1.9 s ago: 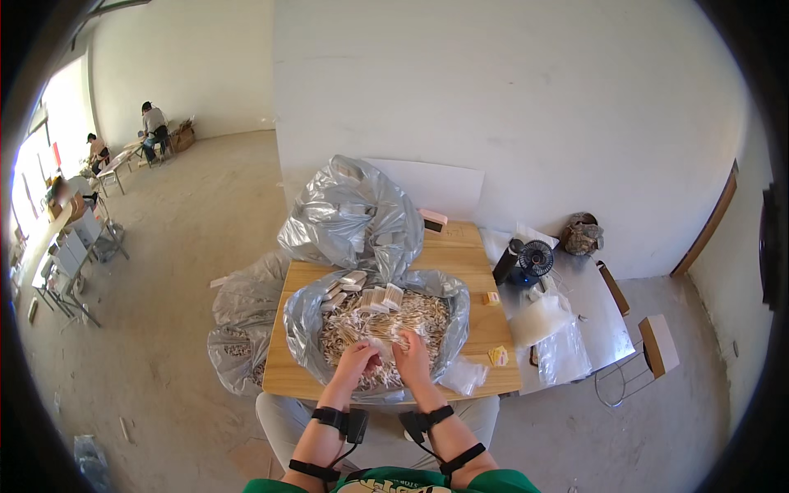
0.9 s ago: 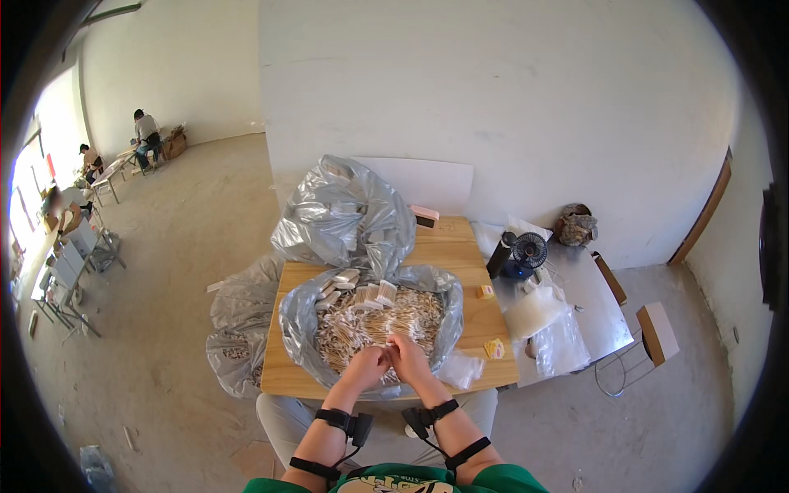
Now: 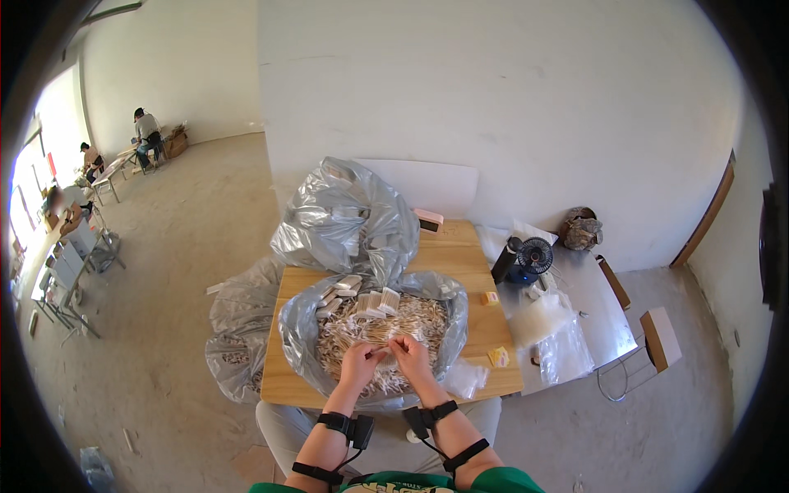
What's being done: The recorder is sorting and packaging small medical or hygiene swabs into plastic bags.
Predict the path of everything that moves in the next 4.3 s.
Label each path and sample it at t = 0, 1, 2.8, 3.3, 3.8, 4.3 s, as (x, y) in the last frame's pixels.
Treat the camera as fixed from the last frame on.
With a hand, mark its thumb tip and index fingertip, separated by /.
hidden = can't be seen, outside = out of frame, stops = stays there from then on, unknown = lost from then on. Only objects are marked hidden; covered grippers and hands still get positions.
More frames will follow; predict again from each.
small clear swab bag: (383, 352) (385, 359) (378, 339) (386, 349) (465, 376) (463, 373)
left hand: (384, 354)/(379, 349) (380, 347)/(373, 347) (361, 324)/(353, 332) (368, 335)/(376, 342) (455, 363)/(458, 368) (447, 359)/(448, 352)
right hand: (389, 344)/(391, 339) (388, 341)/(389, 340) (396, 341)/(394, 338) (495, 361)/(494, 356) (503, 367)/(502, 359) (445, 378)/(454, 363)

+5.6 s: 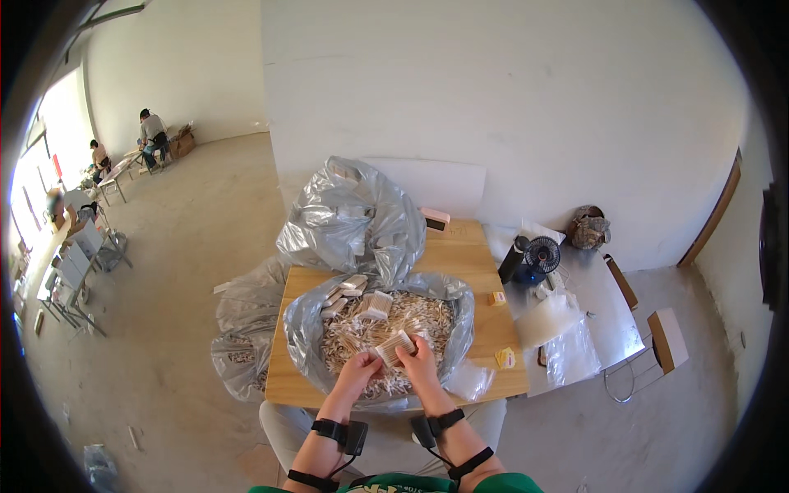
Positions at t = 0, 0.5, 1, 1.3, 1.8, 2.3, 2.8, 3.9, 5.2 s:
small clear swab bag: (393, 349) (379, 357) (383, 358) (379, 352) (386, 353) (388, 355) (384, 353) (381, 345) (338, 340)
left hand: (382, 358)/(382, 362) (383, 357)/(382, 362) (386, 362)/(383, 369) (383, 365)/(379, 368) (387, 365)/(382, 366) (388, 370)/(384, 368) (376, 354)/(370, 351) (361, 339)/(361, 346) (316, 330)/(319, 343)
right hand: (398, 347)/(406, 336) (388, 363)/(388, 348) (392, 367)/(392, 355) (399, 365)/(404, 352) (391, 367)/(391, 356) (396, 362)/(397, 350) (406, 355)/(401, 347) (404, 339)/(397, 346) (384, 350)/(384, 340)

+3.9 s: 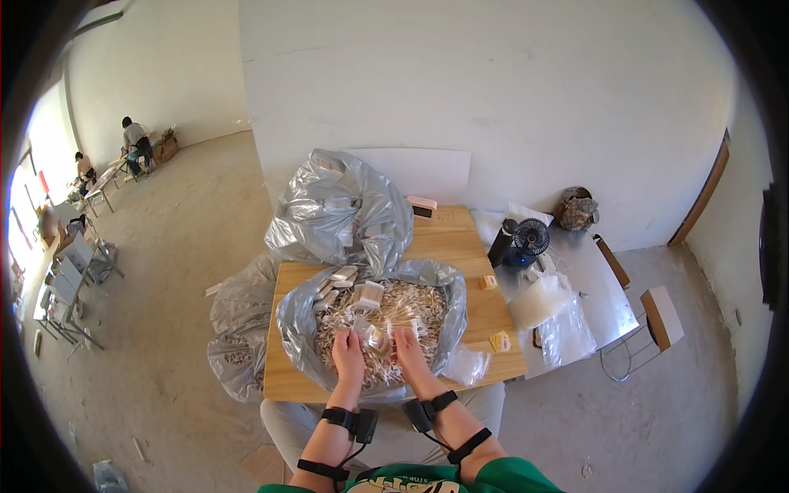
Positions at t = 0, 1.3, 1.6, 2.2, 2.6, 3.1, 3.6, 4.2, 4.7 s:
small clear swab bag: (374, 336) (330, 335) (328, 342) (450, 370) (459, 365) hidden hidden hidden hidden
small clear swab bag: (371, 295) (371, 295) (371, 295) (371, 295) (371, 295) (371, 295) (369, 295) (384, 336) (375, 348)
yellow paper label: (374, 336) (362, 337) (377, 333) (499, 340) stops
left hand: (353, 332)/(354, 339) (307, 326)/(312, 339) (305, 335)/(312, 347) (434, 356)/(436, 364) (449, 353)/(450, 359) (395, 318)/(395, 311) (369, 305)/(360, 290) (375, 345)/(375, 348) (371, 349)/(375, 355)
right hand: (396, 328)/(389, 336) (377, 341)/(376, 331) (378, 334)/(377, 332) (502, 346)/(503, 340) (480, 357)/(484, 347) (444, 367)/(454, 349) (457, 358)/(459, 348) (389, 334)/(397, 322) (383, 347)/(385, 335)

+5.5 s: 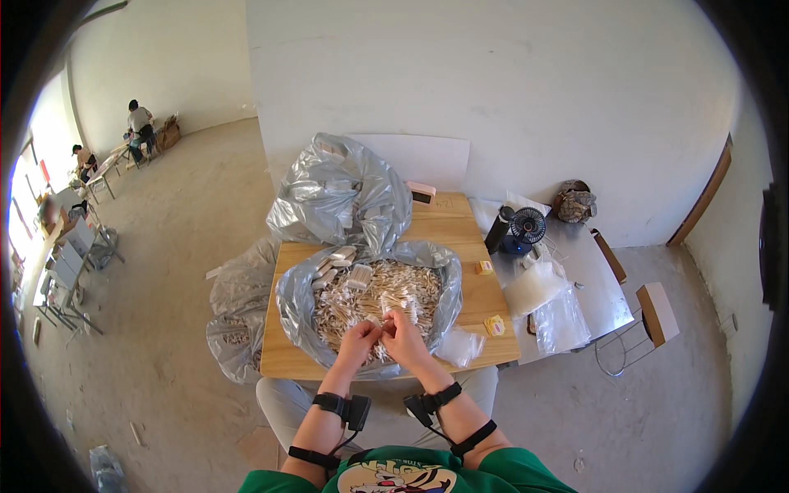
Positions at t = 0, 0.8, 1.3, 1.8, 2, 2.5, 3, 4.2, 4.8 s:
left hand: (380, 328)/(378, 337) (379, 335)/(371, 336) (368, 321)/(364, 323) (373, 320)/(368, 320) (368, 315)/(364, 314) (357, 309)/(356, 319) stops
right hand: (384, 332)/(388, 319) (386, 328)/(387, 316) (395, 317)/(393, 313) (379, 308)/(381, 309) (376, 306)/(378, 306) (389, 302)/(389, 308) (389, 303)/(392, 312) (394, 301)/(397, 313) (388, 303)/(391, 311)

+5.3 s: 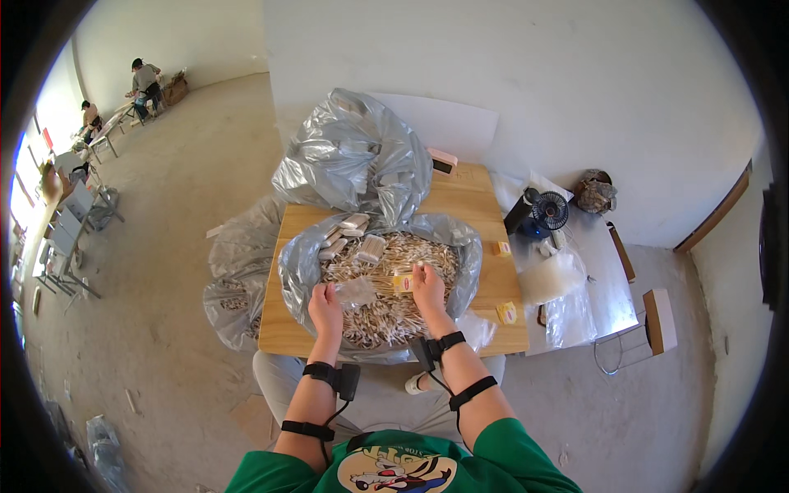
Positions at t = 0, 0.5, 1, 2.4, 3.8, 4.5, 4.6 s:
yellow paper label: (403, 283) (399, 272) (422, 282) (503, 312) stops
left hand: (333, 283)/(329, 293) (327, 289)/(325, 298) (322, 292)/(322, 303) (450, 330)/(452, 320) (465, 332)/(473, 297) (464, 331)/(469, 313) (465, 333)/(472, 313)
right hand: (414, 266)/(418, 275) (404, 274)/(413, 267) (431, 279)/(437, 281) (459, 341)/(472, 337) (484, 340)/(490, 329) (484, 337)/(502, 319) (481, 337)/(499, 318)

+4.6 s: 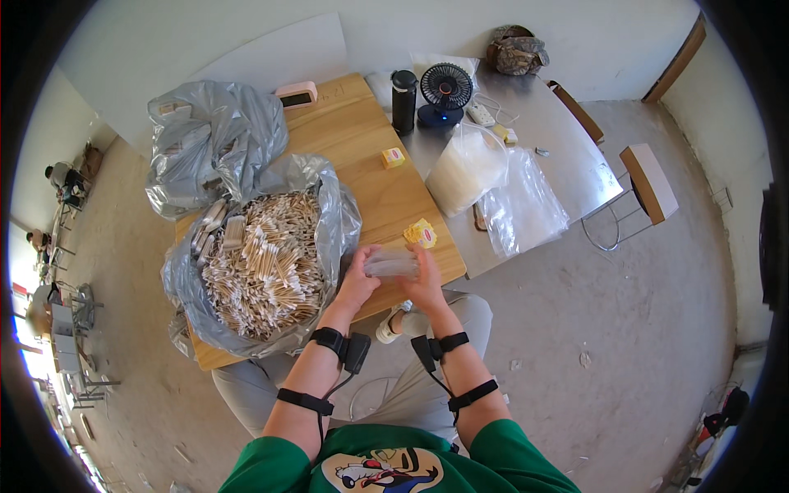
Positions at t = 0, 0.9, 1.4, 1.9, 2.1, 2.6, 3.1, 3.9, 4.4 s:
stack of empty clear bags: (391, 263) (388, 266) (386, 268) (388, 268) (388, 268) (387, 278) (495, 160) (478, 145) (472, 145)
left hand: (377, 278)/(376, 252) (367, 254)/(374, 254) (356, 253)/(369, 257) (382, 273)/(371, 257) (384, 271)/(372, 259) (379, 271)/(369, 269) (371, 276)/(370, 275) stops
right hand: (399, 277)/(410, 248) (397, 279)/(403, 253) (394, 276)/(403, 258) (393, 274)/(401, 263) (391, 275)/(401, 257) (395, 283)/(406, 265) (506, 177)/(522, 169) (497, 150)/(513, 145) (493, 152)/(495, 139)

